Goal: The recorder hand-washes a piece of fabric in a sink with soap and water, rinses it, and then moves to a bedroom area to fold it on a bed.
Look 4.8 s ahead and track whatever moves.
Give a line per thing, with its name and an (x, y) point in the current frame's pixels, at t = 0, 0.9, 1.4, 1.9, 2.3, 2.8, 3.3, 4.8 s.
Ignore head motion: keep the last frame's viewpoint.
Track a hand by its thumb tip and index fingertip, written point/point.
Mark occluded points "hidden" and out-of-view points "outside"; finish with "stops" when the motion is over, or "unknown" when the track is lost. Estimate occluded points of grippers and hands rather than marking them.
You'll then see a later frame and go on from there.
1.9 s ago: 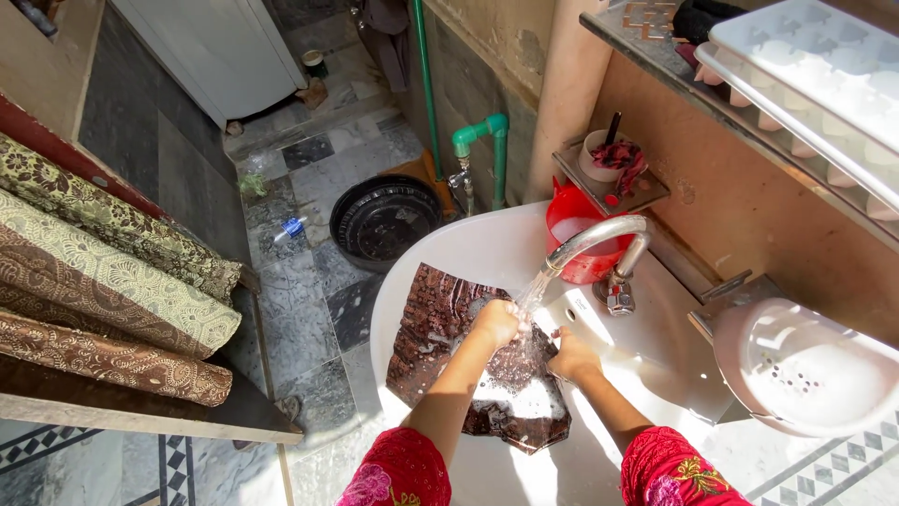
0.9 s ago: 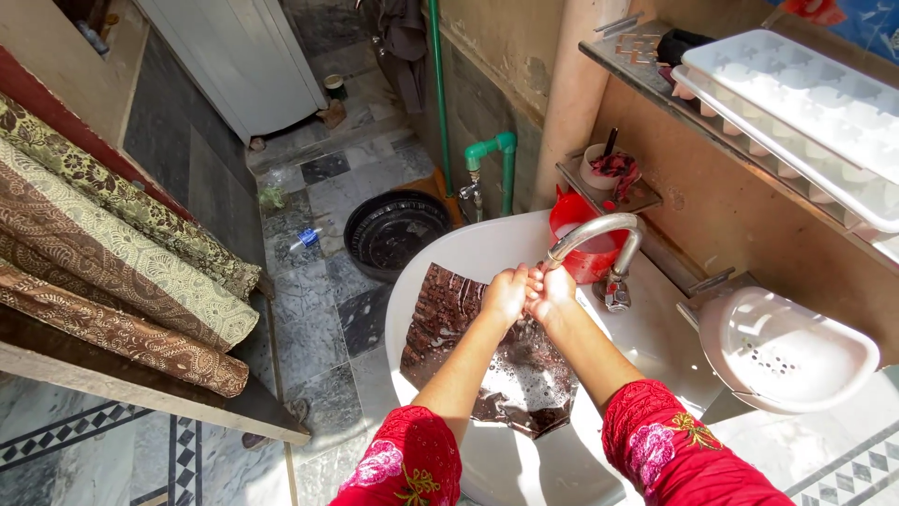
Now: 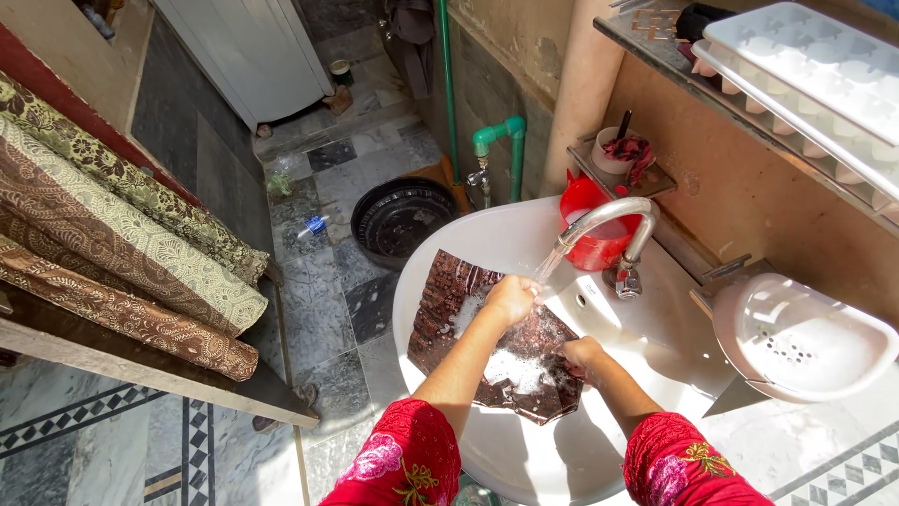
left hand: (533, 292)/(541, 292) (523, 265)/(534, 267) (524, 264)/(533, 269) (525, 268)/(531, 274) (520, 265)/(526, 270) (533, 284)/(538, 292) (530, 294)/(531, 293) (471, 307)/(463, 257)
right hand: (558, 347)/(560, 355) (546, 254)/(542, 255) (568, 238)/(559, 247) (552, 244)/(547, 241) (554, 230)/(547, 240) (538, 255)/(534, 264) (535, 302)/(534, 307) (487, 299)/(481, 245)

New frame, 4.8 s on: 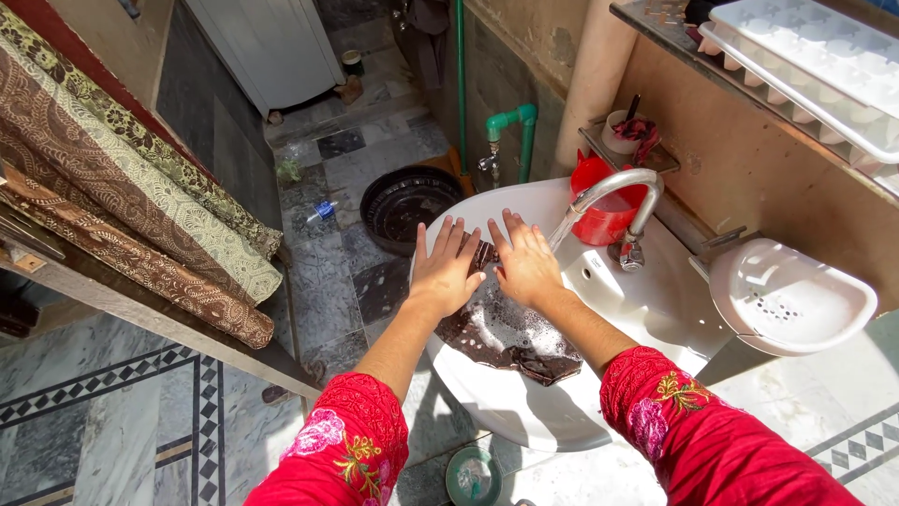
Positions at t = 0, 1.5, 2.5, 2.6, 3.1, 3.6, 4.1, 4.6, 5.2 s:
brown patterned fabric with grey backing: (503, 316) (500, 310) (495, 310) (494, 311) (491, 290) (506, 279) (513, 310) (530, 307) (545, 280)
left hand: (482, 277)/(476, 230) (522, 340)/(527, 294) (504, 338)/(504, 292) (502, 336)/(502, 291) (491, 302)/(492, 253) (490, 276)/(491, 218) (501, 280)/(496, 222) (518, 294)/(509, 238) (514, 280)/(519, 273)
right hand: (497, 272)/(493, 220) (560, 337)/(560, 329) (549, 332)/(549, 330) (546, 326)/(544, 321) (519, 255)/(524, 247) (505, 218)/(501, 217) (515, 233)/(504, 233) (548, 241)/(546, 224) (579, 225)/(577, 206)

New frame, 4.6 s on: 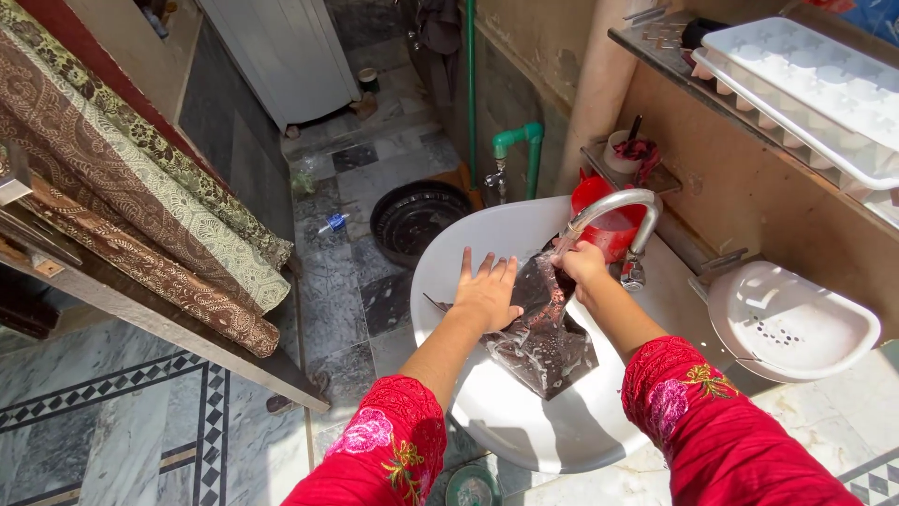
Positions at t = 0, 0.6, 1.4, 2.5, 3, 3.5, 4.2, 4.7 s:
brown patterned fabric with grey backing: (534, 323) (550, 297) (561, 316) (576, 309) (556, 302) (547, 282) (524, 279) (556, 283)
left hand: (520, 312)/(512, 256) (517, 297)/(522, 290) (559, 255)/(542, 268) (557, 243)/(552, 245) (579, 256)/(548, 219) (537, 237)/(527, 241) (532, 219)/(538, 216) (553, 269)/(566, 214)
right hand: (553, 259)/(552, 242) (583, 245)/(582, 226) (585, 267)/(603, 236) (562, 280)/(568, 245) (567, 262)/(568, 252) (553, 239)/(557, 241) (530, 253)/(530, 236) (574, 246)/(565, 238)

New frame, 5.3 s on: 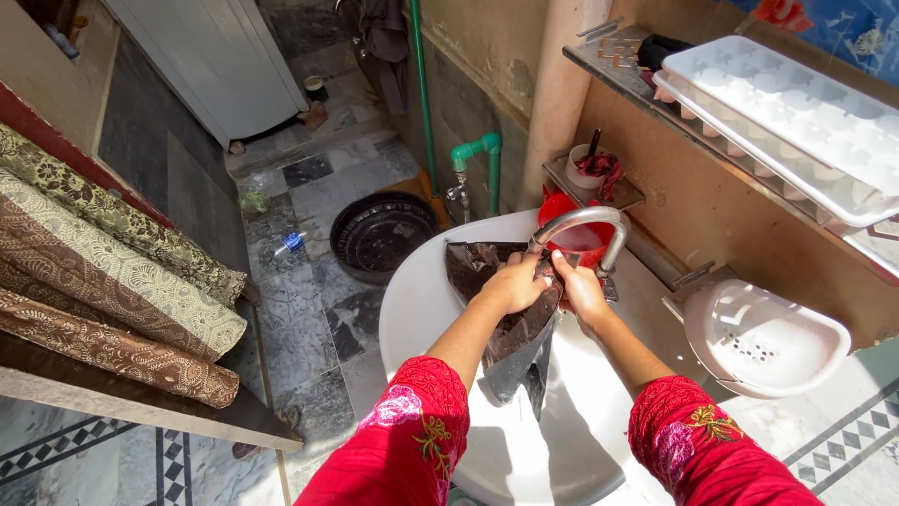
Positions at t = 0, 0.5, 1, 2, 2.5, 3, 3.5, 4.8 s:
brown patterned fabric with grey backing: (515, 316) (507, 314) (524, 319) (518, 332) (498, 319) (485, 310) (509, 315) (486, 301)
left hand: (547, 283)/(536, 249) (531, 263)/(513, 246) (505, 280)/(503, 266) (527, 314)/(501, 313) (463, 262)/(470, 249) (516, 229)/(527, 209) (478, 307)/(487, 222) (463, 250)/(445, 250)
right hand: (555, 254)/(544, 276) (536, 273)/(529, 266) (531, 251)/(526, 260) (544, 244)/(536, 245) (544, 279)/(549, 276) (511, 263)/(498, 266) (542, 258)/(533, 268) (506, 284)/(534, 266)

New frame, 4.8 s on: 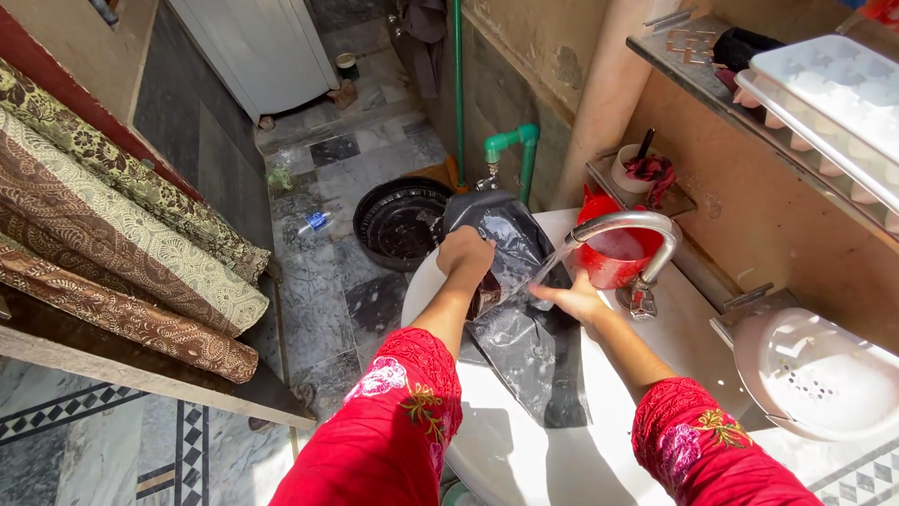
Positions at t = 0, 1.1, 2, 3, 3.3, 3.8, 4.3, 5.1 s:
brown patterned fabric with grey backing: (514, 302) (526, 328) (517, 323) (507, 312) (506, 309) (515, 315) (495, 310) (496, 310)
left hand: (494, 248)/(475, 247) (495, 302)/(517, 296) (470, 313)/(475, 304) (450, 289)/(454, 280) (461, 300)/(481, 282) (461, 284)/(464, 273) (425, 282)/(430, 282) (458, 331)/(464, 326)
right hand: (537, 286)/(567, 268) (535, 276)/(521, 280) (569, 252)/(532, 252) (559, 278)/(541, 258) (557, 280)/(540, 261) (509, 252)/(482, 250) (556, 284)/(539, 262) (562, 296)/(544, 279)

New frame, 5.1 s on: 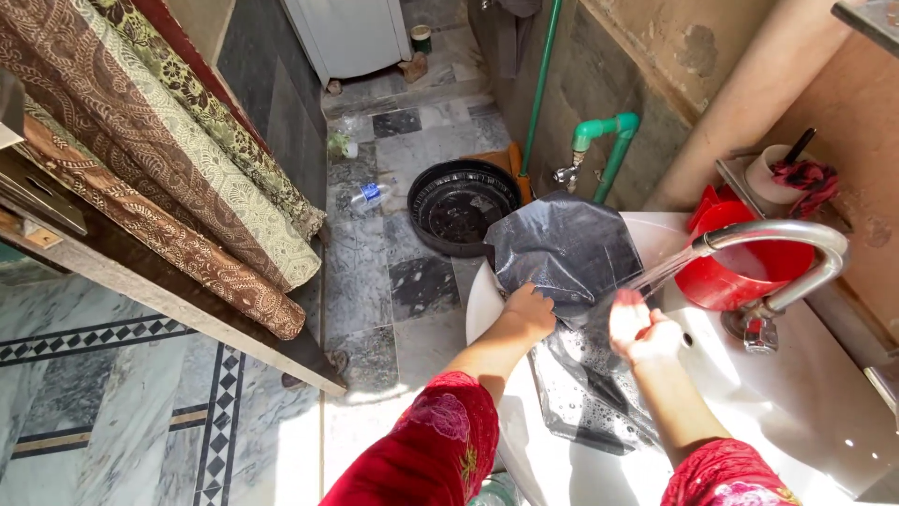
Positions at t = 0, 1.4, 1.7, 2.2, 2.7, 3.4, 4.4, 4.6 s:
brown patterned fabric with grey backing: (579, 316) (577, 326) (572, 328) (569, 326) (566, 324) (557, 330) (562, 327) (562, 322)
left hand: (533, 333)/(538, 327) (464, 301)/(462, 305) (484, 349)/(493, 343) (495, 338)/(512, 325) (501, 333)/(513, 316) (502, 330)/(512, 320) (498, 341)/(512, 321) (501, 324)/(504, 306)
right hand: (655, 312)/(636, 290) (615, 409)/(621, 396) (641, 297)/(614, 306) (649, 253)/(633, 239) (635, 283)/(614, 276) (570, 300)/(556, 313) (602, 289)/(594, 287) (615, 304)/(629, 290)

